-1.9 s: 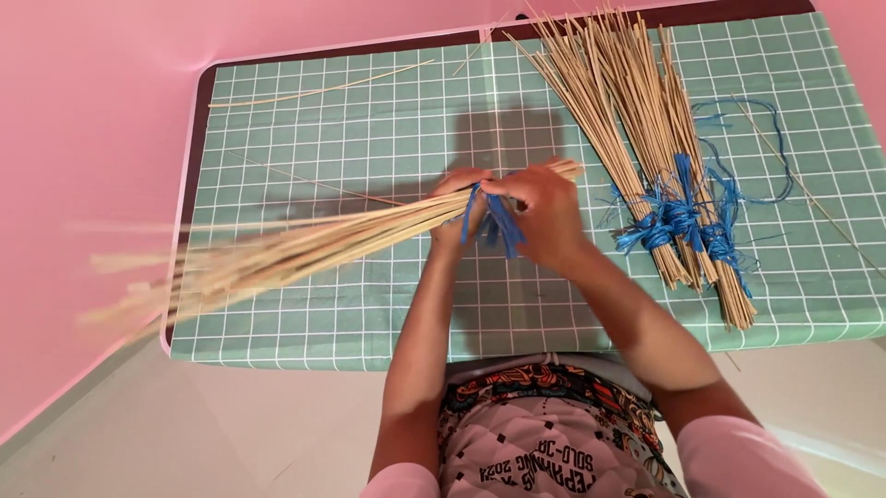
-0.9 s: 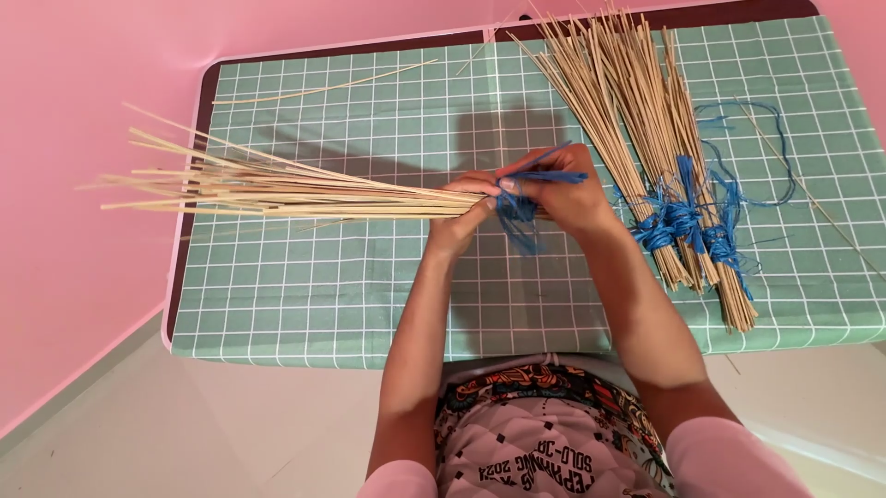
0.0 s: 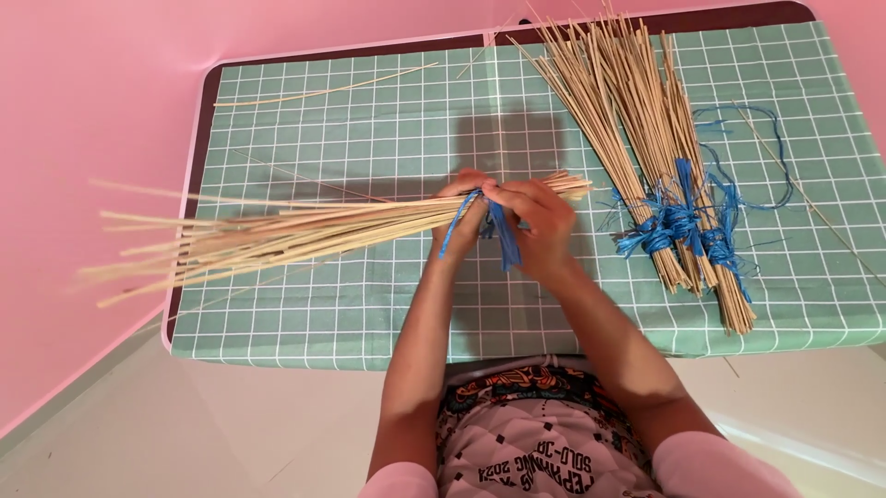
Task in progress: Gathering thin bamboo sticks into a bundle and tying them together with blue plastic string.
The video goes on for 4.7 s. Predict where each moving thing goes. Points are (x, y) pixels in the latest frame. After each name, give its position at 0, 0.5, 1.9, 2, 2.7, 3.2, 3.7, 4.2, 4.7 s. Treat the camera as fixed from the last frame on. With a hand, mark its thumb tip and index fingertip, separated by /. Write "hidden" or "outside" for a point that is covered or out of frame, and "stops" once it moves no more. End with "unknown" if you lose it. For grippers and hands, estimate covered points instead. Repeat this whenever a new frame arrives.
bamboo stick bundle: (353, 225) (360, 228) (361, 192) (371, 188) (349, 193) (341, 209) (355, 216) (342, 228) (350, 203)
blue plastic string: (494, 212) (499, 209) (509, 197) (511, 198) (512, 198) (500, 206) (500, 206) (493, 210) (503, 197)
right hand: (494, 193)/(480, 187) (490, 205)/(481, 197) (510, 176)/(506, 175) (511, 168)/(506, 167) (514, 192)/(508, 184) (501, 200)/(491, 194) (503, 198)/(496, 201) (500, 212)/(486, 209) (507, 190)/(505, 187)

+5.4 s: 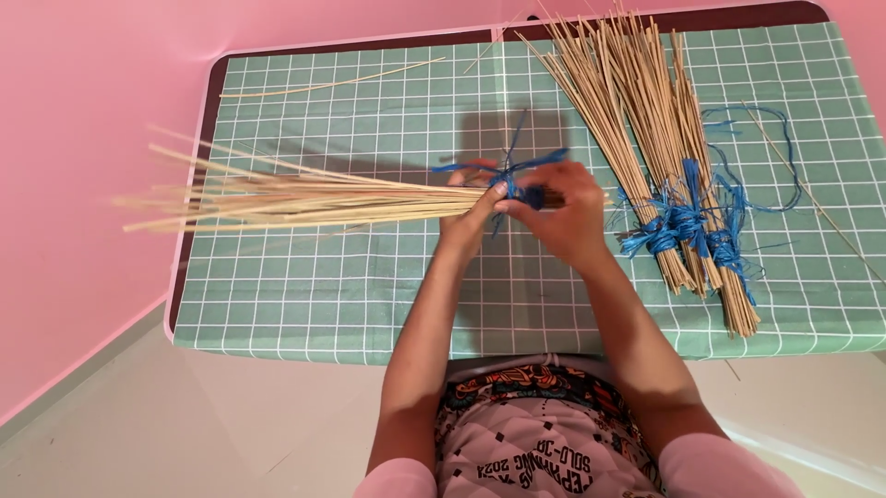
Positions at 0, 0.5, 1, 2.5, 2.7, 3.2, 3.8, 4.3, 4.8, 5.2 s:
bamboo stick bundle: (367, 202) (366, 193) (379, 190) (365, 188) (359, 187) (363, 179) (364, 183) (358, 202) (365, 189) (389, 189)
blue plastic string: (515, 187) (516, 189) (514, 187) (490, 179) (495, 182) (503, 190) (500, 191) (498, 182) (507, 191) (511, 188)
left hand: (504, 182)/(485, 166) (504, 183)/(483, 156) (471, 173)/(460, 160) (506, 188)/(480, 163) (508, 194)/(486, 178) (504, 176)/(488, 174) (499, 170)/(482, 168) (516, 183)/(495, 176) (502, 176)/(483, 171) (462, 166)/(451, 165)
right hand: (501, 198)/(528, 177) (529, 184)/(535, 176) (541, 183)/(578, 171) (498, 189)/(507, 157) (511, 181)/(533, 155) (507, 188)/(509, 174) (511, 193)/(508, 183) (530, 172)/(515, 141) (516, 171)/(523, 141) (549, 170)/(574, 126)

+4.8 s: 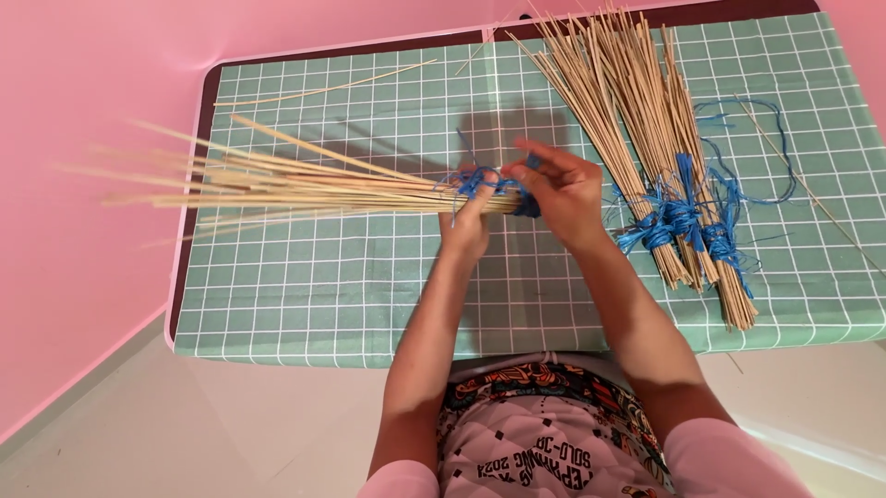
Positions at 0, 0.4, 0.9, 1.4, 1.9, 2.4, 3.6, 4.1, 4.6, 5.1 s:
bamboo stick bundle: (360, 191) (384, 190) (406, 152) (546, 78) (650, 115) (640, 113) (630, 127) stops
bamboo stick bundle: (695, 166) (695, 166) (695, 166) (695, 166) (695, 166) (695, 166) (748, 150) (807, 125) (480, 177) (461, 191)
blue plastic string: (501, 190) (506, 187) (539, 209) (622, 148) (665, 145) (650, 143) (651, 208) stops
blue plastic string: (720, 241) (720, 241) (720, 241) (720, 241) (720, 241) (720, 241) (764, 186) (804, 163) (584, 175) (566, 167)
left hand: (497, 175)/(477, 170) (457, 166)/(445, 165) (522, 178)/(511, 178) (563, 213)/(551, 160) (506, 180)/(515, 169) (503, 179)/(511, 173) (529, 198)/(529, 184) (556, 198)/(555, 182) (514, 164)/(512, 147) (470, 175)/(468, 165)
right hand: (510, 169)/(516, 140) (543, 168)/(567, 123) (568, 191)/(575, 164) (611, 193)/(611, 167) (637, 180)/(649, 150) (622, 181)/(634, 158) (749, 197)/(769, 188) (765, 171)/(802, 156) (549, 189)/(551, 174) (542, 180)/(560, 185)

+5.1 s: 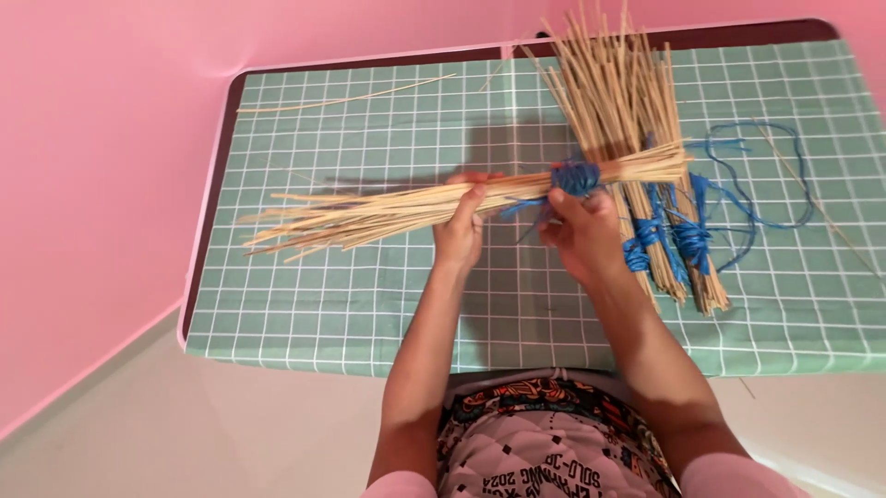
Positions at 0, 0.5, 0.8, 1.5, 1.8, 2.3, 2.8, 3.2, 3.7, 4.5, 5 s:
bamboo stick bundle: (620, 138) (620, 138) (620, 138) (620, 138) (620, 138) (620, 138) (620, 138) (620, 138) (648, 145) (484, 149) (499, 197)
bamboo stick bundle: (471, 198) (484, 195) (467, 182) (458, 202) (443, 208) (466, 205) (493, 185) stops
blue plastic string: (648, 231) (648, 231) (648, 231) (648, 231) (648, 231) (648, 231) (648, 231) (648, 231) (668, 172) (635, 181) (626, 177)
blue plastic string: (576, 178) (660, 170) (843, 186) (745, 196) (767, 205) stops
left hand: (481, 183)/(478, 173) (472, 186)/(471, 178) (422, 179)/(416, 174) (461, 197)/(466, 189) (459, 194)/(462, 194) (456, 190)/(465, 213) (490, 216)/(496, 249) (493, 174)/(503, 216) (491, 170)/(499, 209) (506, 139)/(515, 150) (483, 194)/(492, 183)
right hand: (551, 191)/(569, 196) (625, 169)/(638, 191) (785, 171)/(774, 193) (718, 218)/(749, 199) (616, 234)/(634, 203) (624, 224)/(641, 214) (639, 212)/(650, 206) (639, 212)/(666, 205) (645, 214)/(668, 215) (617, 195)/(621, 185) (608, 165)/(619, 193)

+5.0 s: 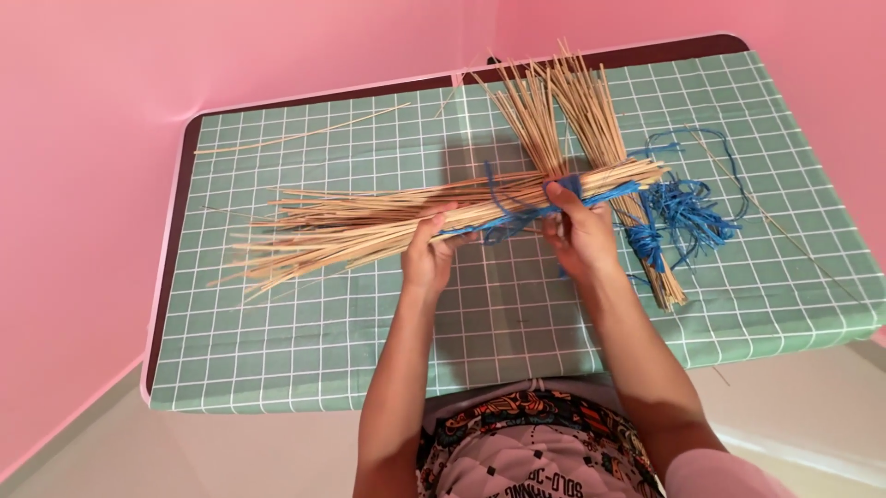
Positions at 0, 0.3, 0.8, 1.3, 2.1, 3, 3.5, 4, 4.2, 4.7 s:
bamboo stick bundle: (450, 221) (422, 224) (411, 219) (408, 223) (408, 223) hidden hidden hidden hidden hidden
bamboo stick bundle: (548, 159) (548, 159) (548, 159) (548, 159) (618, 156) (407, 227) (386, 228) (395, 222) (405, 224) (407, 214)
blue plastic string: (561, 194) (650, 188) (719, 195) (727, 208) (727, 208) (727, 208) (727, 208) hidden hidden hidden
blue plastic string: (585, 260) (585, 260) (585, 260) (585, 260) (635, 210) (526, 181) (652, 184) (668, 187) (668, 187) hidden
left hand: (440, 217)/(449, 206) (398, 214)/(409, 208) (405, 207)/(415, 202) (418, 215)/(449, 245) (469, 214)/(474, 220) (418, 207)/(418, 201) (379, 215)/(376, 214) (402, 200)/(414, 217) (422, 199)/(426, 221) (457, 241)/(465, 257)
right hand: (551, 180)/(565, 205) (631, 163)/(640, 189) (693, 193)/(724, 243) (577, 233)/(603, 240) (607, 214)/(639, 194) (521, 178)/(527, 195) (675, 155)/(650, 165) (620, 216)/(613, 204) (500, 249)/(510, 209) (467, 231)/(461, 203)

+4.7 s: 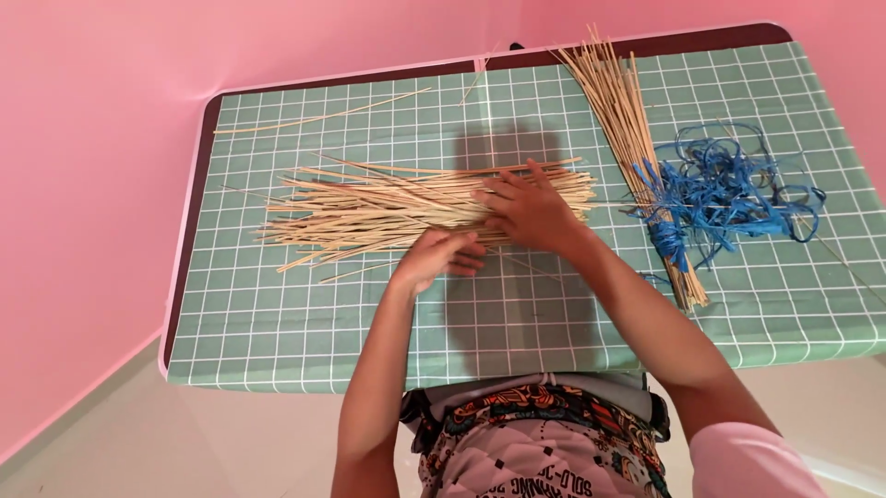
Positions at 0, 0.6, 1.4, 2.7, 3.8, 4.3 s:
bamboo stick bundle: (640, 166) (643, 170) (655, 131) (479, 149) (406, 189) (419, 192)
blue plastic string: (667, 238) (668, 226) (670, 210) (583, 177) (518, 167) (526, 176)
tangle of blue plastic strings: (727, 191) (727, 191) (727, 191) (746, 170) (709, 179) (715, 174)
left hand: (472, 230)/(478, 247) (467, 199)/(468, 212) (464, 200)/(468, 222) (490, 144)/(479, 155) (412, 178)/(394, 169) (420, 189)/(402, 180)
right hand: (482, 221)/(477, 192) (639, 222)/(664, 221) (653, 224)/(677, 208) (677, 158)/(673, 177) (622, 198)/(622, 181) (671, 183)/(689, 172)

